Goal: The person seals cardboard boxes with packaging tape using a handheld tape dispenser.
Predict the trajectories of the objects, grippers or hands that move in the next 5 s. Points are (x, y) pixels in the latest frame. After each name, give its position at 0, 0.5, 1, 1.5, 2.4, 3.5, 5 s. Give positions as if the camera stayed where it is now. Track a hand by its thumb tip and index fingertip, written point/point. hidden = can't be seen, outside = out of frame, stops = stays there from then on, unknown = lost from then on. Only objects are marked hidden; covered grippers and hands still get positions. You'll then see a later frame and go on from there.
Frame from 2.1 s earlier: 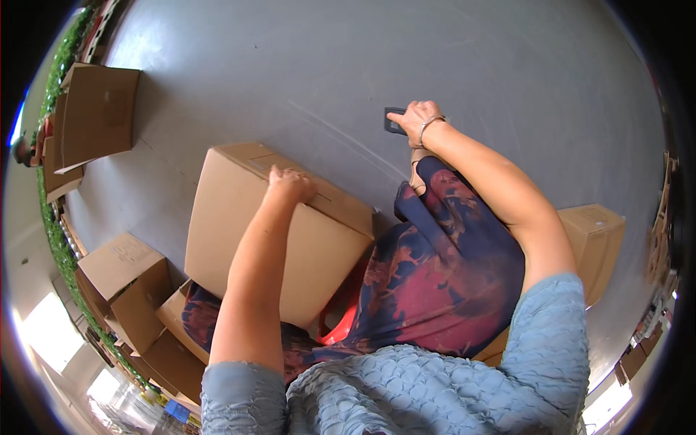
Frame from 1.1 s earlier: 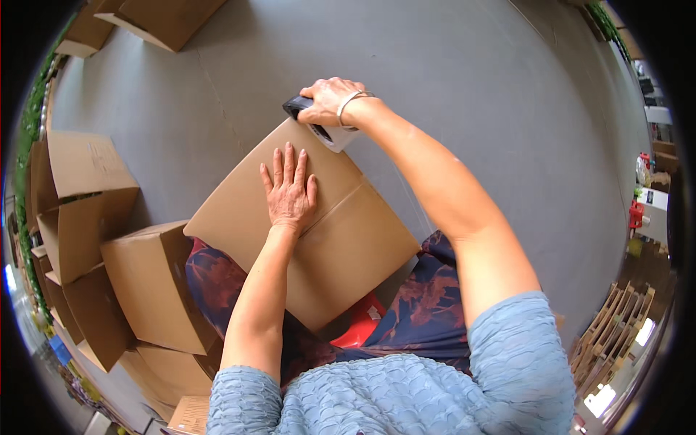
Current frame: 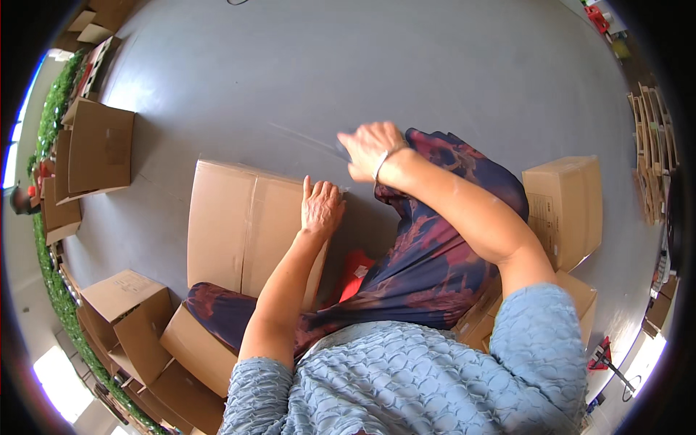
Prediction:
black tape dispenser with tape roll: (346, 149) (239, 111) (213, 121) (220, 135) (219, 151) (270, 248) (243, 241)
taped cardboard box: (257, 231) (253, 230) (263, 233) (280, 238) (264, 231) (250, 181) (250, 181)
left hand: (345, 203)/(337, 187) (344, 203)/(340, 198) (303, 183)/(301, 174) (218, 155)/(216, 164) (259, 273)/(238, 286) (237, 245)/(259, 234) (202, 214)/(209, 223)
right hand: (359, 161)/(353, 146) (265, 130)/(253, 117) (234, 136)/(222, 120) (238, 149)/(225, 126) (244, 155)/(231, 147) (297, 253)/(260, 241) (256, 255)/(235, 231)

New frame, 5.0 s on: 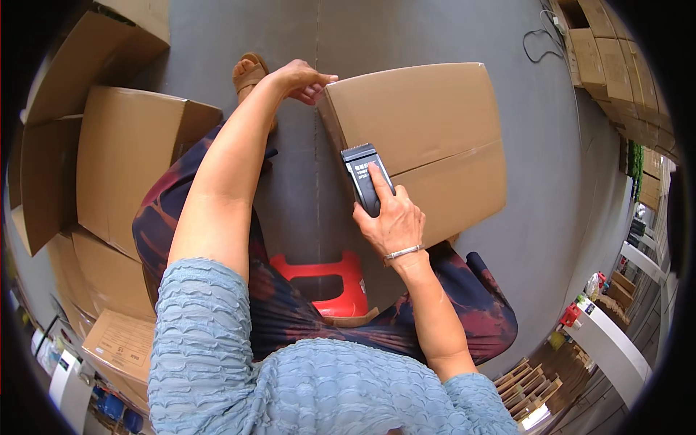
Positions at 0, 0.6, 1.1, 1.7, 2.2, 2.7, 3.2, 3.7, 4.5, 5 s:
black tape dispenser with tape roll: (368, 181) (365, 180) (372, 219) (386, 276) (469, 250) (462, 230) (459, 226) (462, 230) (457, 222) (469, 206)
taped cardboard box: (419, 154) (419, 154) (419, 154) (419, 154) (419, 154) (419, 154) (419, 154) (423, 144) (419, 135) (416, 129)
left hand: (340, 80)/(325, 89) (326, 86)/(297, 84) (386, 132)/(401, 114) (373, 141)/(370, 115) (362, 110)/(346, 80) (318, 65)/(315, 52) (353, 97)/(319, 82) (380, 228)/(344, 196) (351, 223)/(350, 225) (345, 182)/(350, 180)
right hand: (359, 207)/(375, 165) (357, 207)/(371, 164) (368, 250)/(376, 210) (385, 293)/(391, 267) (468, 260)/(483, 227) (461, 249)/(474, 212) (461, 247)/(471, 207) (465, 250)/(474, 209) (459, 244)/(467, 201) (471, 223)/(502, 179)

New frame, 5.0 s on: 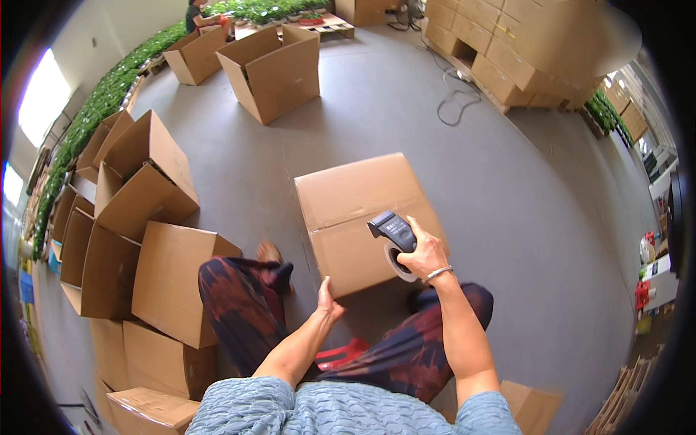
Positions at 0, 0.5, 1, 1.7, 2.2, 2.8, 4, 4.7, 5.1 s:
black tape dispenser with tape roll: (397, 241) (442, 194) (446, 205) (429, 155) (243, 94) (166, 223) (146, 246) (176, 420) (168, 263)
taped cardboard box: (368, 223) (369, 223) (370, 230) (331, 183) (146, 206) (123, 344) (130, 375) (130, 375) (121, 387)
taped cardboard box: (152, 413) (152, 413) (152, 413) (152, 413) (152, 413) (152, 413) outside outside outside
left hand: (333, 280)/(342, 282) (312, 270)/(320, 276) (312, 272)/(324, 279) (270, 209)/(284, 224) (116, 270)/(131, 263) (130, 340)/(120, 340) outside outside (166, 377)/(152, 363)
right hand: (405, 252)/(411, 211) (447, 193)/(449, 189) (454, 202)/(449, 204) (438, 151)/(431, 153) (250, 86)/(243, 90) (166, 212)/(162, 211) (142, 238)/(145, 236) (168, 413)/(160, 400) (170, 252)/(163, 253)

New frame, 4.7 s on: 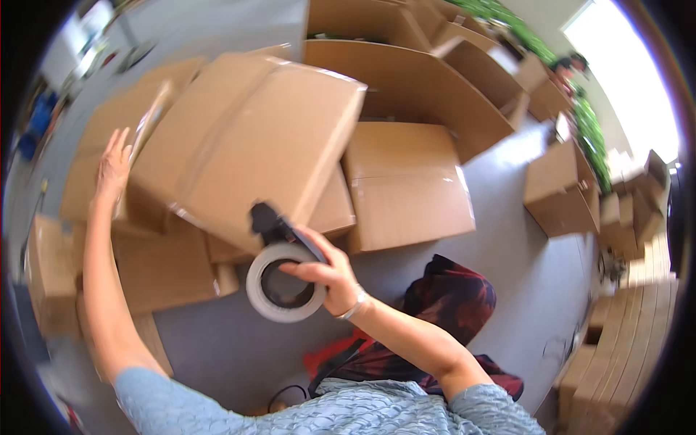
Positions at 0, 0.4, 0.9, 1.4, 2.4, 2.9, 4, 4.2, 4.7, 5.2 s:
black tape dispenser with tape roll: (284, 272) (524, 258) (519, 339) (520, 354) (554, 354) (543, 341) (556, 372) (539, 388) (501, 434) (504, 360)
taped cardboard box: (252, 147) (270, 141) (297, 151) stops
cardboard box of green plants: (478, 96) (478, 96) (478, 96) (478, 96) (478, 96) (479, 104) (541, 248) (535, 290) (485, 345) (484, 345)
left hand: (126, 146)/(125, 128) (316, 214)/(328, 189) (392, 358)/(407, 346) (383, 380)/(379, 373) (499, 305)/(500, 297) (504, 122)/(493, 111) (522, 279)/(520, 272) (501, 296)/(502, 289) (454, 320)/(461, 314) (504, 320)/(508, 300)
right hand: (301, 265)/(293, 229) (541, 269)/(531, 251) (523, 349)/(523, 337) (520, 364)/(522, 356) (556, 366)/(558, 352) (550, 351)/(547, 339) (554, 387)/(559, 373) (534, 400)/(543, 390) outside (506, 366)/(505, 361)

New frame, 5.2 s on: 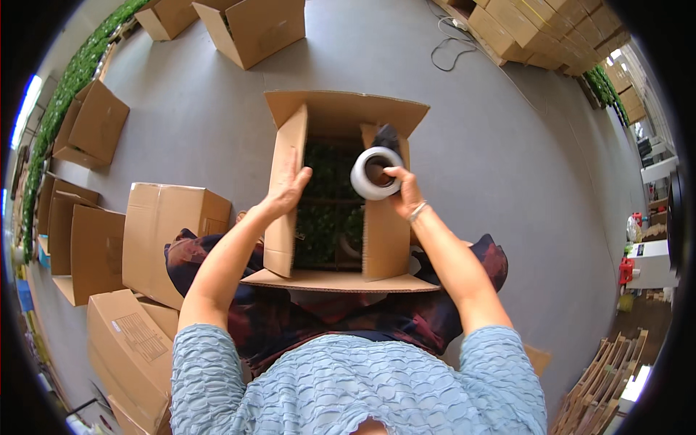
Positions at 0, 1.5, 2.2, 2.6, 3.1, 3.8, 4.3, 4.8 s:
black tape dispenser with tape roll: (377, 169) (358, 52) (363, 146) (356, 147) (322, 131) (310, 153) (333, 155) (280, 164)
cardboard box of green plants: (339, 198) (344, 201) (339, 210) (337, 203) (337, 205) (335, 230) (336, 226) (327, 226)
left hand: (308, 171)/(293, 151) (351, 214)/(344, 182) (371, 311)/(376, 277) (333, 219)/(327, 185) (341, 224)/(336, 191) (339, 247)/(332, 220) (350, 242)/(345, 218) (357, 233)/(352, 209)
right hand: (388, 169)/(382, 166) (363, 46)/(363, 51) (368, 147)/(370, 144) (358, 146)/(359, 149) (325, 131)/(330, 136) (315, 156)/(328, 146) (339, 158)/(339, 157) (281, 169)/(284, 143)

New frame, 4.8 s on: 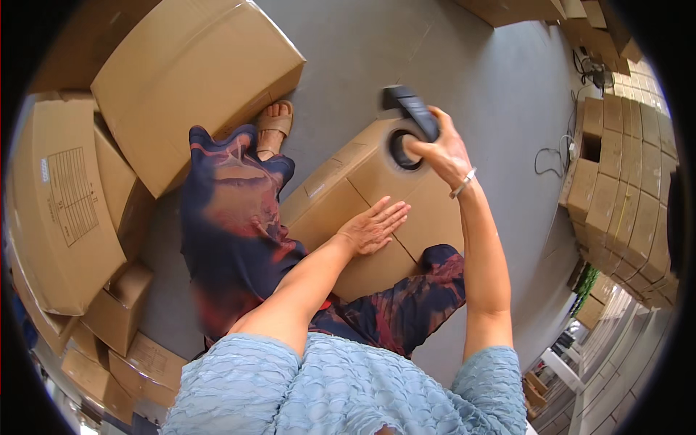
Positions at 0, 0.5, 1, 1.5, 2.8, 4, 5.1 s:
black tape dispenser with tape roll: (409, 130) (328, 166) (381, 212) (339, 170) (388, 219) (388, 215) (419, 272)
cardboard box of green plants: (372, 209) (380, 209) (378, 209) (376, 210) (381, 205) (383, 219) (383, 219)
left hand: (389, 238)/(405, 216) (399, 247)/(413, 225) (390, 243)/(394, 225) (395, 245)/(408, 227) (401, 248)/(420, 226) (383, 186)/(370, 205) (365, 168)/(375, 144)
right hand: (411, 143)/(430, 115) (305, 150)/(321, 144) (380, 211)/(376, 193) (342, 165)/(347, 138) (400, 250)/(389, 209) (395, 236)/(385, 202) (425, 295)/(419, 267)

